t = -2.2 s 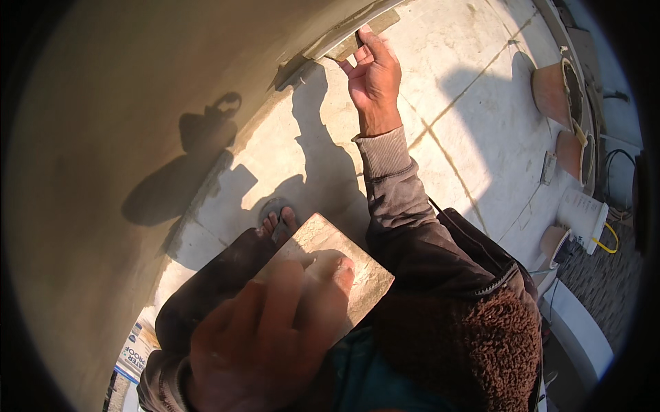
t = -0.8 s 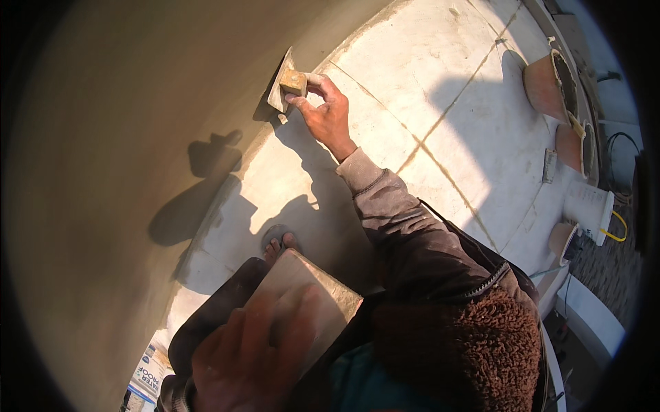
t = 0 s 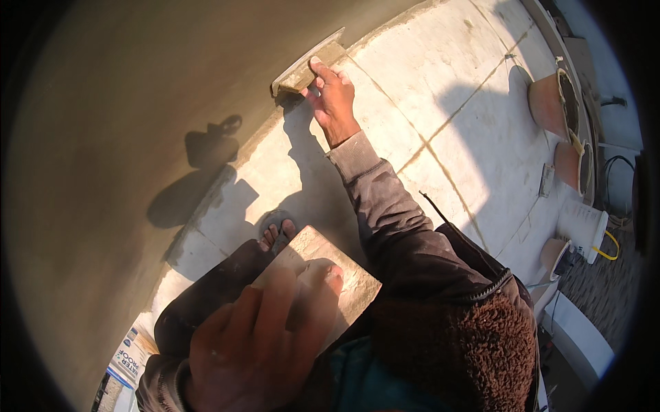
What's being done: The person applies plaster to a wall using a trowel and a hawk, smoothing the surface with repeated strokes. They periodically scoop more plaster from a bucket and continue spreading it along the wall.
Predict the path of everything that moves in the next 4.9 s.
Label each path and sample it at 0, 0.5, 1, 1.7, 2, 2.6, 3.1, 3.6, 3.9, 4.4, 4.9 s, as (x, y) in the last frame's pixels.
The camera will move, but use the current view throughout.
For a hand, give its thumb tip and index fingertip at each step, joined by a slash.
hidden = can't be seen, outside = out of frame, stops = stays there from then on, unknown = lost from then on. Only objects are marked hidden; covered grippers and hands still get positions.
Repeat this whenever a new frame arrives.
steel finishing trowel with wooden handle: (308, 64) (381, 34) (347, 45) (275, 106) (253, 127) (402, 50) (430, 35) (398, 18) outside (418, 3) outside
red-faced plastering hawk: (318, 286) (313, 288) (306, 288) (308, 289) (302, 278) (458, 212) (422, 137) (483, 69) (492, 83) (446, 75) (453, 61)
left hand: (303, 309)/(325, 277) (300, 314)/(326, 277) (286, 321)/(317, 276) (298, 310)/(314, 282) (293, 308)/(318, 272) (430, 247)/(463, 204) (422, 126)/(418, 95) (475, 62)/(449, 40) (485, 72)/(468, 55) (441, 76)/(427, 53) (436, 61)/(440, 34)
right hand: (314, 60)/(320, 62) (375, 44)/(388, 34) (343, 59)/(353, 47) (276, 122)/(286, 106) (254, 143)/(263, 126) (419, 62)/(408, 46) (447, 46)/(434, 32) (404, 16)/(397, 24) outside (426, 0)/outside (360, 11)/(371, 5)

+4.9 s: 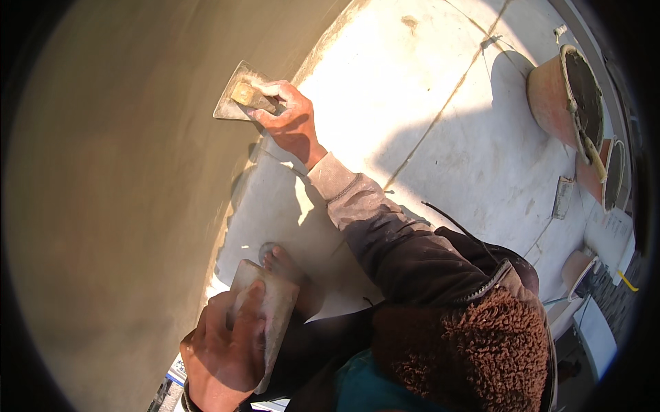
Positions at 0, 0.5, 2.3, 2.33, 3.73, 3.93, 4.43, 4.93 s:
steel finishing trowel with wooden handle: (241, 94) (313, 36) (271, 92) (262, 106) (276, 72) (240, 139) (223, 252) (217, 227)
red-faced plastering hawk: (264, 317) (270, 317) (280, 335) (281, 336) (272, 322) (278, 323) (274, 325) (270, 322)
left hand: (253, 326)/(256, 287) (260, 332)/(260, 302) (275, 348)/(274, 332) (275, 347)/(275, 332) (271, 333)/(269, 319) (275, 334)/(276, 320) (271, 333)/(270, 317) (263, 322)/(261, 301)
right hand: (254, 112)/(262, 89) (297, 34)/(309, 16) (278, 98)/(277, 79) (270, 115)/(269, 95) (277, 78)/(278, 65) (251, 149)/(247, 130) (238, 255)/(225, 246) (231, 231)/(218, 212)

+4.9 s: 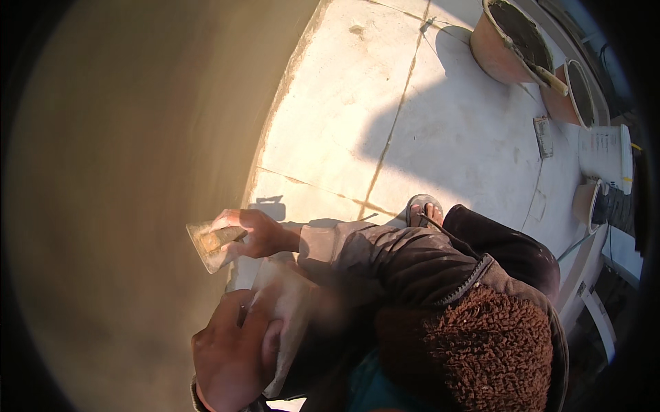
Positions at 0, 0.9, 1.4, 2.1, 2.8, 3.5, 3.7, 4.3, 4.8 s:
steel finishing trowel with wooden handle: (211, 244) (401, 56) (411, 61) (312, 120) (364, 179) (263, 235) (250, 242) (303, 247) (318, 227)
red-faced plastering hawk: (284, 319) (304, 175) (383, 104) (301, 186) (342, 202) (327, 270) (318, 283) (271, 285) (281, 290)
large orange bucket of plaster: (510, 43) (510, 43) (510, 43) (500, 32) (510, 28) (471, 181) (469, 230) (453, 218) (453, 218)
scooping trowel with round wooden handle: (547, 76) (547, 76) (547, 76) (547, 76) (547, 76) (547, 76) (547, 76) (474, 207) (479, 164)
left hand: (275, 323)/(269, 286) (299, 184)/(304, 147) (419, 104)/(388, 52) (331, 167)/(321, 138) (317, 209)/(325, 180) (276, 260)/(320, 238) (257, 267)/(299, 242) (255, 294)/(263, 246) (304, 245)/(270, 232)
right hand: (228, 248)/(213, 226) (424, 59)/(425, 60) (415, 75)/(387, 72) (502, 56)/(503, 56) (524, 52)/(518, 45) (470, 234)/(464, 220) (483, 267)/(487, 254) (486, 259)/(502, 240) (512, 212)/(513, 196)

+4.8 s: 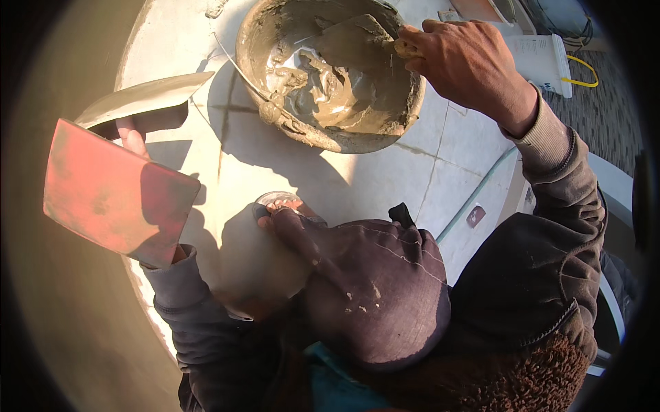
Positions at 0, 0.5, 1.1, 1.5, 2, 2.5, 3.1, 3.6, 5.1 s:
steel finishing trowel with wooden handle: (147, 102) (139, 113) (143, 115) (139, 125) (153, 103) (207, 39) hidden hidden hidden
red-faced plastering hawk: (119, 194) (112, 202) (116, 204) (117, 207) (118, 196) (123, 176) (153, 249) (119, 239) (96, 269)
scooping trowel with round wooden handle: (375, 45) (344, 64) (339, 47) (316, 61) (387, 41) (438, 10) (283, 58) (374, 63) hidden
left hand: (133, 126)/(98, 118) (83, 152)/(67, 141) (77, 180)/(87, 137) (90, 174)/(82, 147) (100, 188)/(106, 137) (96, 181)/(122, 88) (260, 311)/(122, 92) unknown
right hand: (415, 54)/(410, 36) (388, 67)/(391, 56) (387, 46)/(401, 41) (358, 51)/(368, 40) (452, 83)/(440, 63) (506, 133)/(476, 85) (336, 134)/(374, 126) (398, 121)/(419, 117) (130, 45)/(119, 56)

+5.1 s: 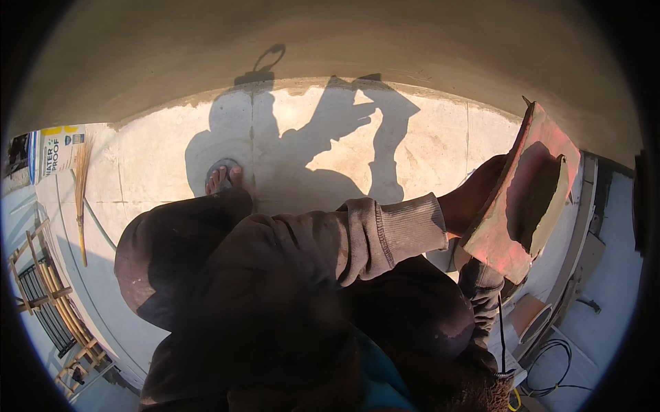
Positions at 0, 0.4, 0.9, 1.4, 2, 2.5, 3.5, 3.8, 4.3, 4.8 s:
steel finishing trowel with wooden handle: hidden (526, 255) (447, 192) (405, 144) (407, 122) (412, 93) (413, 88) (429, 113) (444, 106) (472, 116)
red-faced plastering hawk: (524, 194) (453, 126) (398, 46) (390, 89) (149, 120) (82, 154) (81, 147) (80, 147) (99, 131) (101, 126)
left hand: (513, 176)/(523, 176) (449, 98)/(468, 105) (393, 72)/(387, 21) (380, 106)/(381, 58) (148, 111)/(144, 106) (55, 146)/(72, 98) (52, 132)/(77, 90) (51, 130)/(74, 90) (64, 116)/(94, 97) (76, 124)/(96, 112)
right hand: (544, 183)/(537, 167) (535, 273)/(536, 245) (466, 221)/(451, 176) (420, 162)/(412, 133) (409, 132)/(409, 116) (417, 90)/(421, 98) (430, 101)/(431, 96) (438, 119)/(442, 111) (465, 124)/(468, 119) (481, 120)/(477, 117)

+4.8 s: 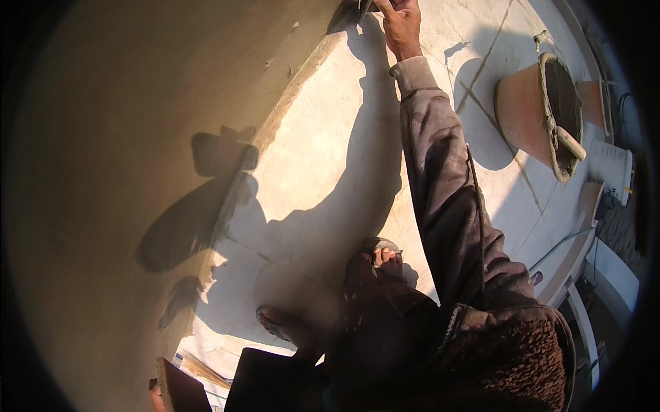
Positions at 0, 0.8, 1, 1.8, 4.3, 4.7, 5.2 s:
steel finishing trowel with wooden handle: (366, 7) (299, 63) (281, 86) (225, 170) hidden outside outside
red-faced plastering hawk: (183, 387) (181, 394) (181, 398) outside hidden (188, 386) (194, 382)
left hand: (176, 410)/(170, 381) outside/(162, 385) outside/(164, 389) outside/(154, 405) unknown
right hand: outside/(370, 1) (303, 79)/(312, 55) (287, 105)/(296, 79) (241, 184)/(238, 164) outside outside outside

